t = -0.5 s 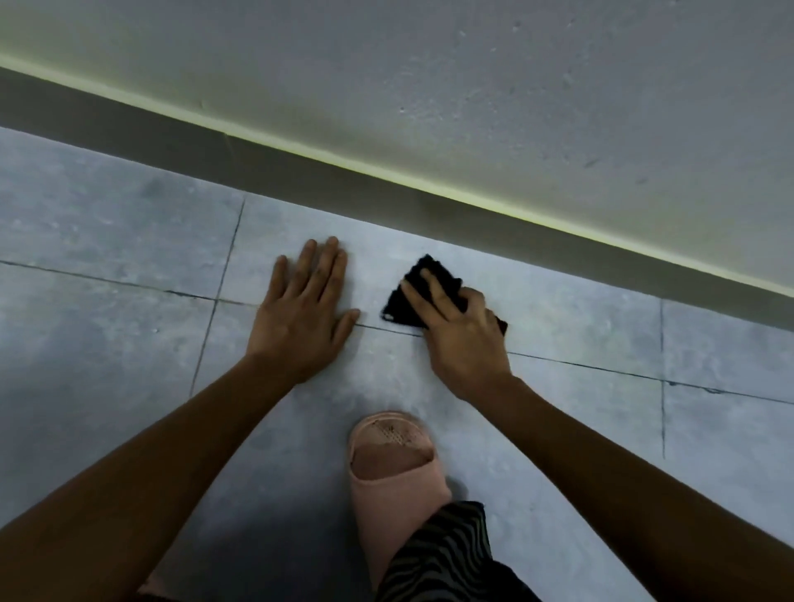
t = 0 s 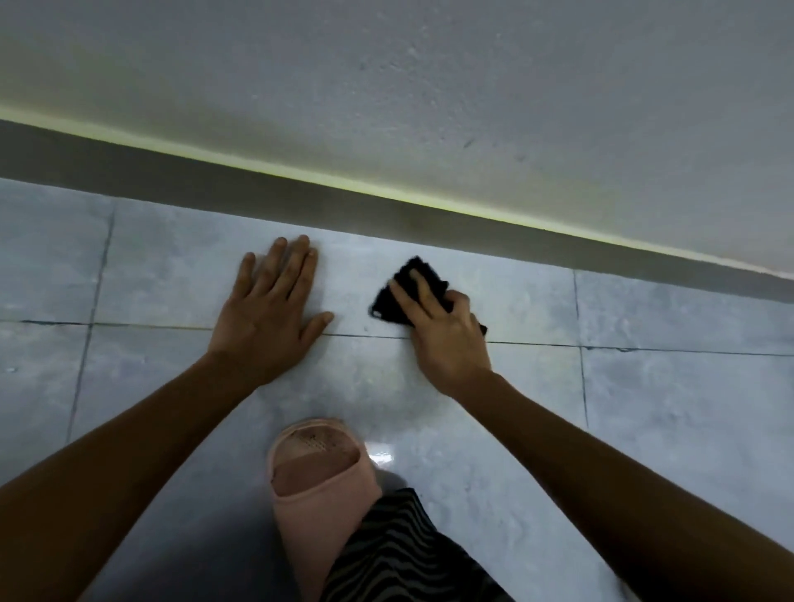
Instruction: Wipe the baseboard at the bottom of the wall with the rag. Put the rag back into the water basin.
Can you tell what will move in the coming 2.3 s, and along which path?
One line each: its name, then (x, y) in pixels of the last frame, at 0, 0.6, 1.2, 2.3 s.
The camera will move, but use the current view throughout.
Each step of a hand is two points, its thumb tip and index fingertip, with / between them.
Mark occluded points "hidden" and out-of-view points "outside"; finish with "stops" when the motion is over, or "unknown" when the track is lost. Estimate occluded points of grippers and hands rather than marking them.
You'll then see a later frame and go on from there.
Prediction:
dark folded rag: (419, 298) (569, 346) (336, 143) hidden
right hand: (422, 328)/(396, 280) (572, 343)/(576, 311) outside/(257, 51) unknown

